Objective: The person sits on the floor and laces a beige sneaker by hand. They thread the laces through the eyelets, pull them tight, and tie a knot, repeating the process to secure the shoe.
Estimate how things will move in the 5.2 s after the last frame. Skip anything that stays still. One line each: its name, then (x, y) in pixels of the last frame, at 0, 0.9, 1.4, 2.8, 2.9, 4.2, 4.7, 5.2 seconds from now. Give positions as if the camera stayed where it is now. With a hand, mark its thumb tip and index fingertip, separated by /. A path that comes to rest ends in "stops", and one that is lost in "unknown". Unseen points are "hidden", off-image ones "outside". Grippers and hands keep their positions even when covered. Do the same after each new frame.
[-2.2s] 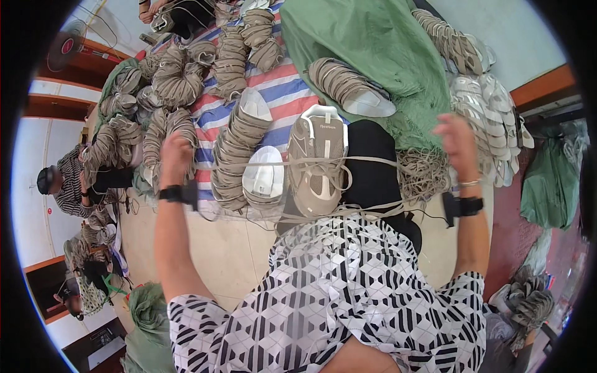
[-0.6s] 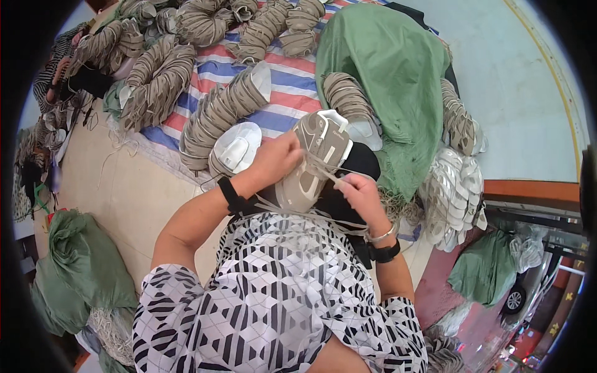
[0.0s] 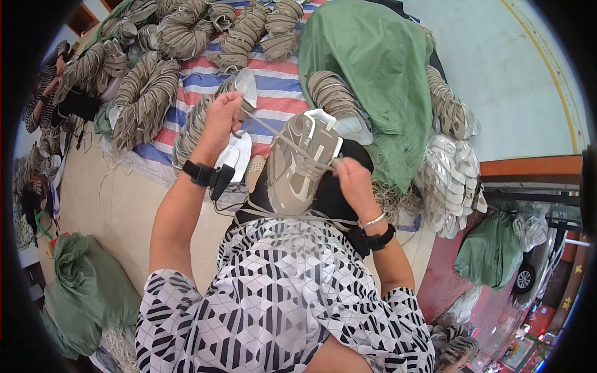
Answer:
beige sneaker upper: (301, 163) (300, 163) (296, 162) (281, 155) (282, 152) (285, 167) (285, 159) (292, 160)
beige shoelace: (300, 155) (305, 165) (303, 166) (304, 149) (305, 146) (335, 171) (307, 153) (316, 161)
left hand: (240, 97)/(241, 94) (285, 150)/(291, 147) (288, 156)/(285, 162) (286, 148)/(298, 141) (284, 148)/(294, 141) (332, 134)/(335, 141) (151, 86)/(152, 87) (301, 167)/(305, 159)
right hand: (336, 163)/(337, 165) (327, 180)/(327, 180) (329, 171)/(333, 173) (316, 160)/(318, 157) (316, 160)/(317, 156) (369, 123)/(355, 138) (458, 184)/(456, 183) (341, 155)/(338, 162)

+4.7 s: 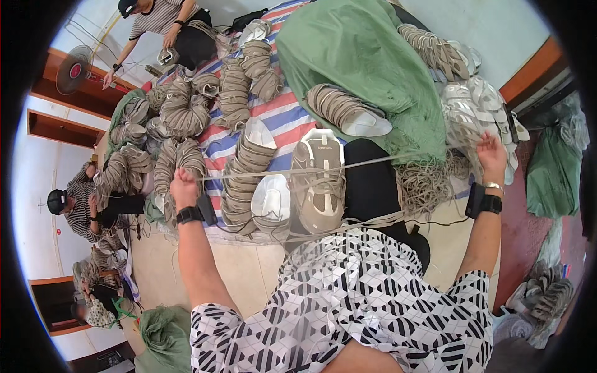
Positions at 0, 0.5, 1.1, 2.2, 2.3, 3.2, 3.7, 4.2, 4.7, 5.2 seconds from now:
beige shoelace: (322, 171) (335, 174) (338, 166) (328, 176) (326, 170) (329, 174) stops
left hand: (179, 167)/(180, 168) (324, 185)/(324, 176) (316, 170)/(313, 175) (292, 164)/(291, 166) (253, 145)/(253, 149) (284, 161)/(290, 165) (307, 170)/(311, 178) (308, 171)/(312, 177) (312, 167)/(315, 176) (320, 167)/(312, 164)
right hand: (488, 130)/(485, 130) (353, 158)/(355, 166) (395, 140)/(391, 143) (355, 176)/(354, 181) (352, 166)/(351, 171) (418, 166)/(416, 166) (359, 161)/(353, 159) (351, 169)/(355, 169) (354, 170)/(352, 171) (350, 166)/(348, 163)

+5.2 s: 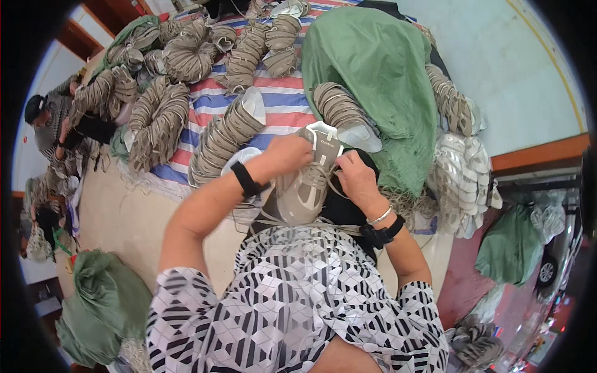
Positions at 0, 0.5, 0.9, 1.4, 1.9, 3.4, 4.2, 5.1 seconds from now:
beige shoelace: (318, 171) (313, 173) (312, 173) (330, 173) (322, 172) (334, 176) (325, 171) (325, 173)
left hand: (310, 160)/(303, 154) (305, 164)/(304, 155) (316, 158)/(312, 156) (318, 155)/(320, 150) (308, 153)/(311, 150) (326, 166)/(332, 160) (377, 240)/(377, 237) (312, 155)/(309, 153)
right hand: (340, 170)/(339, 166) (339, 169)/(339, 169) (337, 165)/(340, 166) (367, 131)/(363, 133) (354, 155)/(348, 154) (342, 145)/(340, 143) (335, 148)/(332, 146) (334, 160)/(335, 159)

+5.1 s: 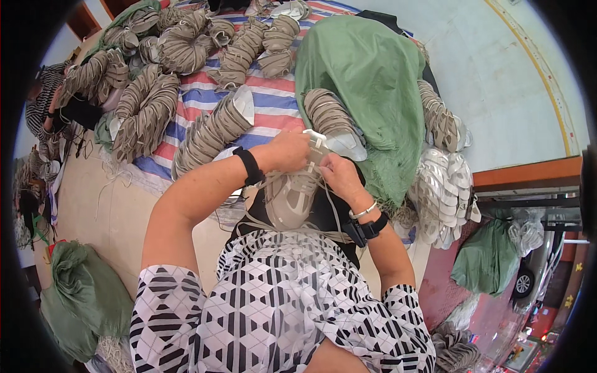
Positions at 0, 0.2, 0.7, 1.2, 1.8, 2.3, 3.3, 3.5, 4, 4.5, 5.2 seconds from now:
beige shoelace: (312, 179) (312, 181) (313, 182) (316, 175) (315, 172) (309, 173) (308, 169) (306, 171) (312, 169) (311, 167) (303, 170)
left hand: (301, 161)/(298, 158) (302, 161)/(298, 158) (312, 163)/(308, 157) (300, 140)/(308, 147) (225, 113)/(232, 108) (282, 165)/(287, 163) (284, 166)/(283, 157) (284, 160)/(281, 156) (286, 131)/(290, 127) (234, 97)/(238, 89) (234, 141)/(237, 134)
right hand: (322, 167)/(323, 166) (320, 167)/(321, 167) (336, 157)/(334, 162) (347, 166)/(338, 172) (430, 208)/(425, 206) (333, 169)/(331, 168) (335, 190)/(335, 189) (328, 187)/(331, 191) (338, 193)/(336, 196) (336, 180)/(334, 179) (407, 257)/(405, 254)

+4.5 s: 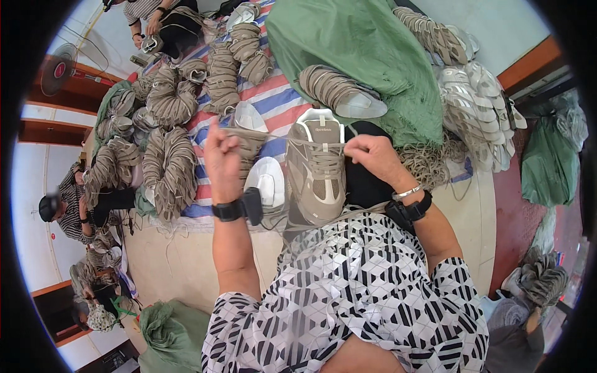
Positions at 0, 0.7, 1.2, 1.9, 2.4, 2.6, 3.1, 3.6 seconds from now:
left hand: (219, 127)/(221, 117) (248, 159)/(249, 151) (281, 147)/(289, 141) (294, 153)/(301, 154) (298, 153)/(300, 157) (303, 155)/(306, 161) (307, 149)/(304, 156) (304, 150)/(312, 135)
right hand: (352, 150)/(351, 149) (470, 194)/(467, 192) (352, 139)/(351, 139) (341, 152)/(342, 157) (346, 151)/(346, 149) (348, 152)/(350, 146) (341, 142)/(340, 142) (338, 122)/(334, 124)

